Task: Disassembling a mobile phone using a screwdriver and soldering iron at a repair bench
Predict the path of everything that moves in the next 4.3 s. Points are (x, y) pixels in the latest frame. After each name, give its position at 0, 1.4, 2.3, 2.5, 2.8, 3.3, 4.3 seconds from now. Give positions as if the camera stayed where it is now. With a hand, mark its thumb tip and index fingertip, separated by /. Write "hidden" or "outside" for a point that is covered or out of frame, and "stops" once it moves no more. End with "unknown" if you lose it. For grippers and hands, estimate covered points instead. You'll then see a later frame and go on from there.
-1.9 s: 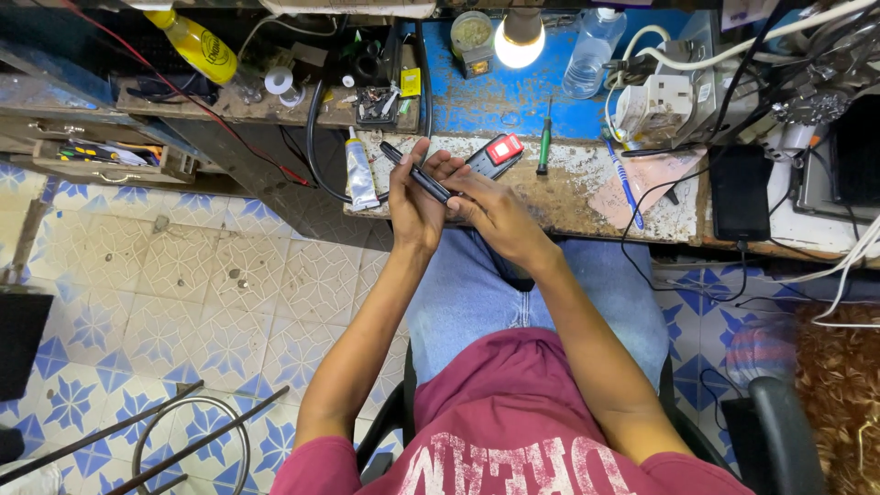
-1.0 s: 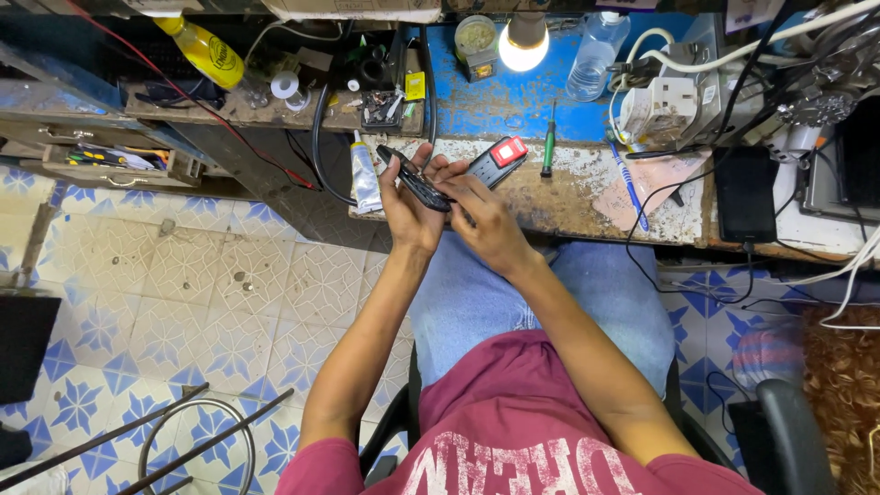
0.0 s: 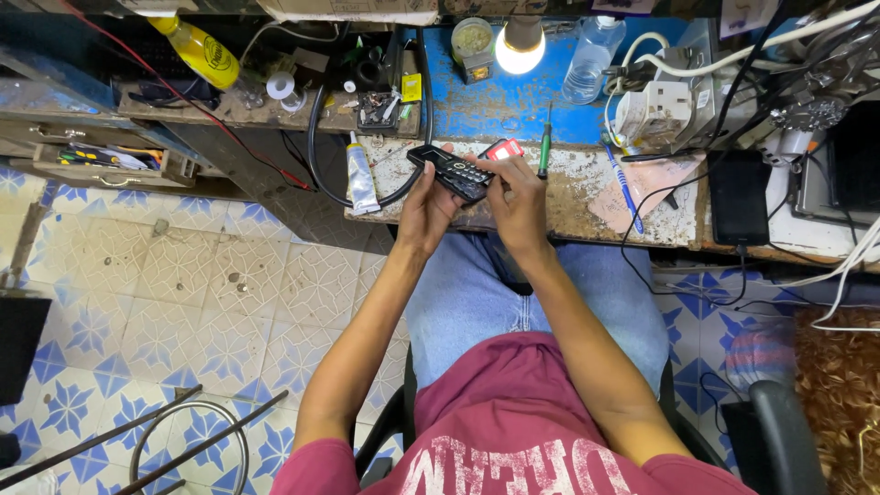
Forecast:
black phone body with screen and circuit board: (448, 175) (440, 173) (439, 170) (438, 170) (438, 170) (433, 167) (417, 167)
phone front cover with keypad: (452, 168) (511, 138) (509, 153) (504, 151) stops
left hand: (429, 164)/(451, 145) (414, 160)/(455, 139) (412, 163)/(449, 131) (413, 164)/(448, 130) (412, 166)/(445, 130) (407, 164)/(439, 131) (393, 160)/(428, 138)
right hand: (495, 177)/(474, 162) (527, 151)/(523, 156) (522, 163)/(536, 134) (521, 170)/(532, 142) (523, 175)/(532, 147) (526, 175)/(531, 155) (760, 124)/(755, 117)

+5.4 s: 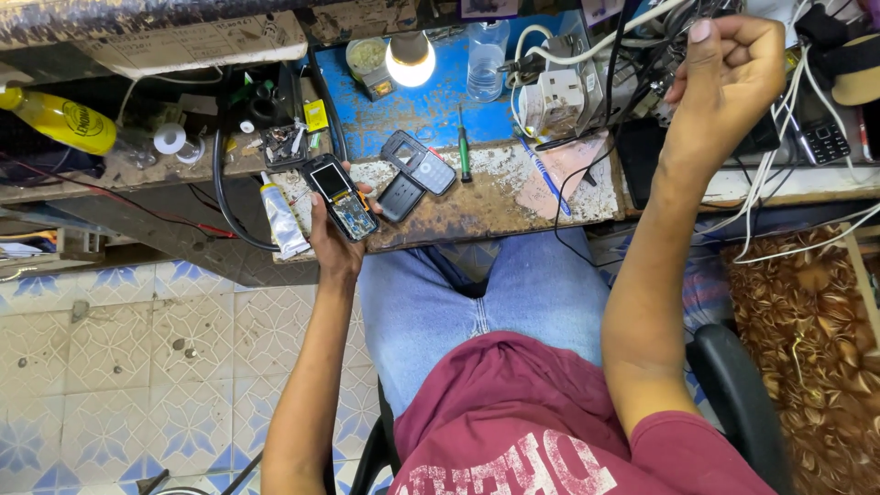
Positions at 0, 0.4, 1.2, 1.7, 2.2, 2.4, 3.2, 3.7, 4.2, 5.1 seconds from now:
black phone body with screen and circuit board: (340, 198) (341, 198) (340, 198) (327, 209) (333, 210) (334, 210) (338, 210) (342, 209) (354, 210) (343, 205)
left hand: (315, 196)/(345, 167) (316, 195)/(347, 167) (313, 196)/(346, 166) (292, 210)/(346, 176) (305, 209)/(352, 193) (310, 211)/(355, 194) (314, 210)/(359, 194) (317, 210)/(362, 193) (323, 210)/(380, 193) (315, 204)/(362, 185)
right hand: (706, 23)/(710, 36) (695, 39)/(701, 51) (680, 93)/(702, 95) (383, 259)/(384, 255) (378, 254)/(377, 250) (378, 253)/(377, 250) (380, 256)/(378, 253) (380, 252)/(376, 251) (389, 249)/(382, 246) (393, 250)/(390, 254)

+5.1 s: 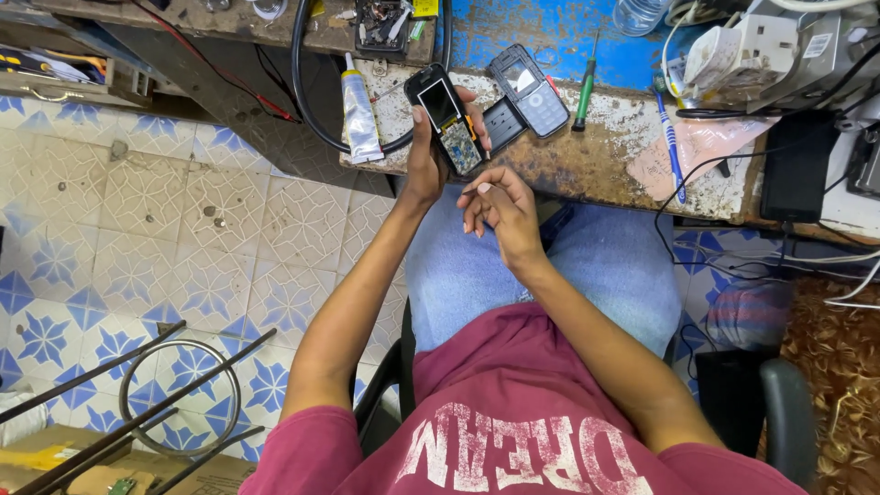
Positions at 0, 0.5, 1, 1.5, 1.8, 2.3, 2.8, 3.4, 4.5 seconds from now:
black phone body with screen and circuit board: (445, 120) (456, 121) (467, 127) (466, 127) (463, 127) (476, 147) (448, 190) (461, 182) (478, 165)
phone front cover with keypad: (528, 89) (528, 89) (528, 89) (528, 89) (528, 89) (528, 89) (528, 89) (560, 60) (557, 64)
dark grey phone back cover: (502, 122) (502, 122) (502, 122) (502, 122) (502, 122) (502, 122) (498, 122) (515, 86) (513, 87)
red phone battery: (551, 84) (551, 84) (551, 84) (551, 84) (551, 84) (551, 84) (551, 84) (582, 65) (582, 66)
left hand: (417, 110)/(473, 100) (451, 121)/(467, 102) (468, 131)/(479, 107) (466, 132)/(476, 107) (461, 131)/(478, 104) (460, 130)/(502, 117) (426, 176)/(463, 168) (440, 165)/(471, 173) (468, 170)/(434, 136)
right hand: (479, 187)/(475, 191) (520, 165)/(510, 158) (501, 164)/(499, 163) (502, 169)/(506, 173) (502, 176)/(505, 176) (524, 163)/(519, 163) (501, 161)/(499, 148) (499, 115)/(505, 104) (489, 214)/(517, 178)

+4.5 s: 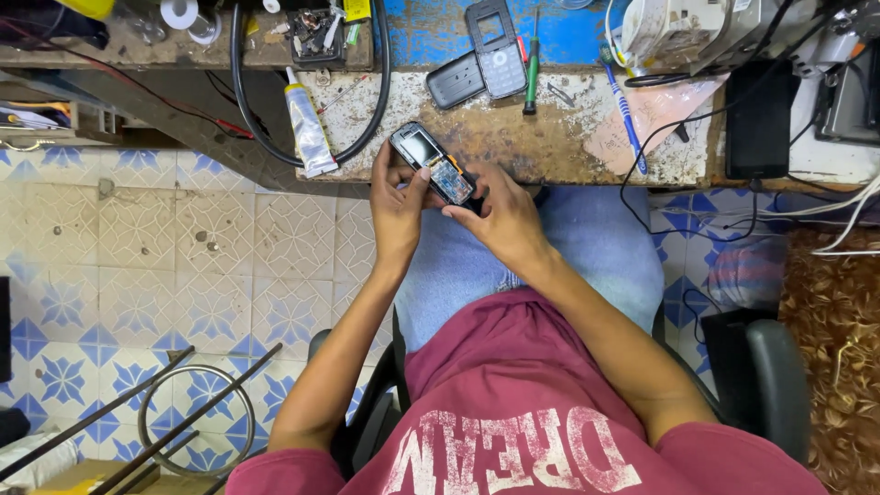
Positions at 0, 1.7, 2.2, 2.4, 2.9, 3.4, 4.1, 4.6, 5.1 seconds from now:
black phone body with screen and circuit board: (433, 164) (439, 143) stops
soldering iron with black handle: hidden hidden hidden hidden (696, 169) (587, 165) (570, 173) (557, 199) (532, 214)
left hand: (421, 170)/(384, 140) (449, 185)/(453, 197) stops
right hand: (449, 211)/(471, 171) outside unknown

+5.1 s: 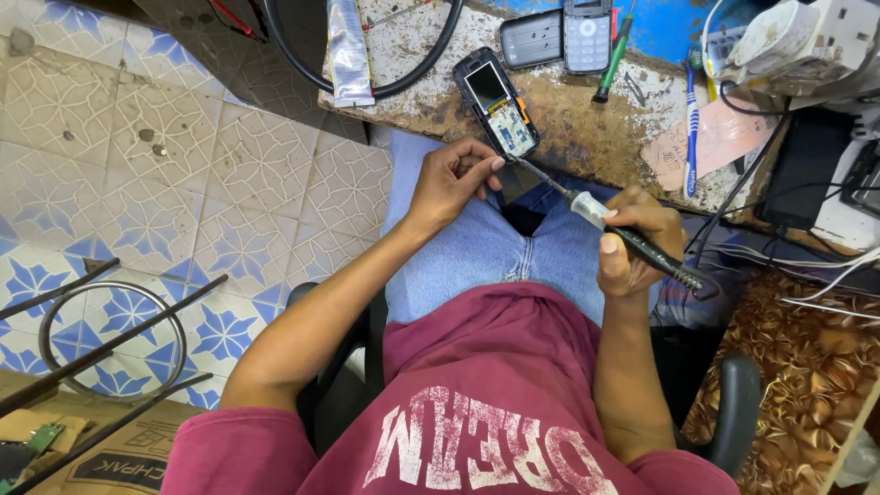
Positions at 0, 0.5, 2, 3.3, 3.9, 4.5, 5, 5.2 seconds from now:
soldering iron with black handle: (598, 214) (597, 211) (630, 175) stops
right hand: (603, 238)/(611, 219) (606, 231)/(610, 215) (664, 166)/(658, 177) (661, 169)/(657, 181) (665, 170)/(663, 172) (668, 173)/(668, 174) (666, 171)/(662, 174) (665, 172)/(661, 175)

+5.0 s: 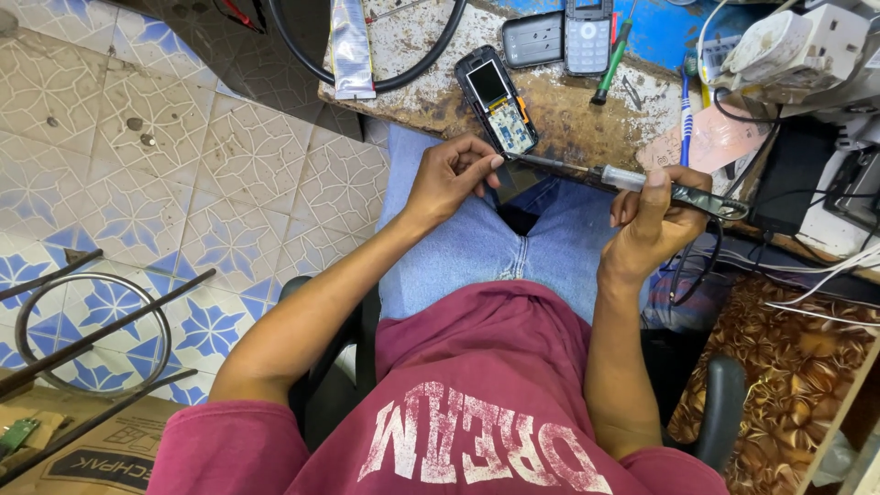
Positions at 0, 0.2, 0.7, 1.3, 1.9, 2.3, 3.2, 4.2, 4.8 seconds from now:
soldering iron with black handle: (628, 180) (627, 181) (635, 183) (651, 189) (647, 191) (651, 192) (735, 223) hidden hidden
left hand: (501, 161)/(501, 162) (500, 160)/(500, 162) (500, 160)/(500, 161) (478, 135)/(478, 134) (441, 107)/(440, 104) (440, 105)/(442, 92) (420, 103)/(425, 94) (431, 102)/(442, 95) (438, 103)/(446, 95)
right hand: (663, 173)/(659, 176) (662, 174)/(658, 177) (672, 178)/(666, 179) (690, 184)/(679, 186) (685, 186)/(677, 186) (691, 189)/(679, 190) (785, 238)/(769, 235) unknown

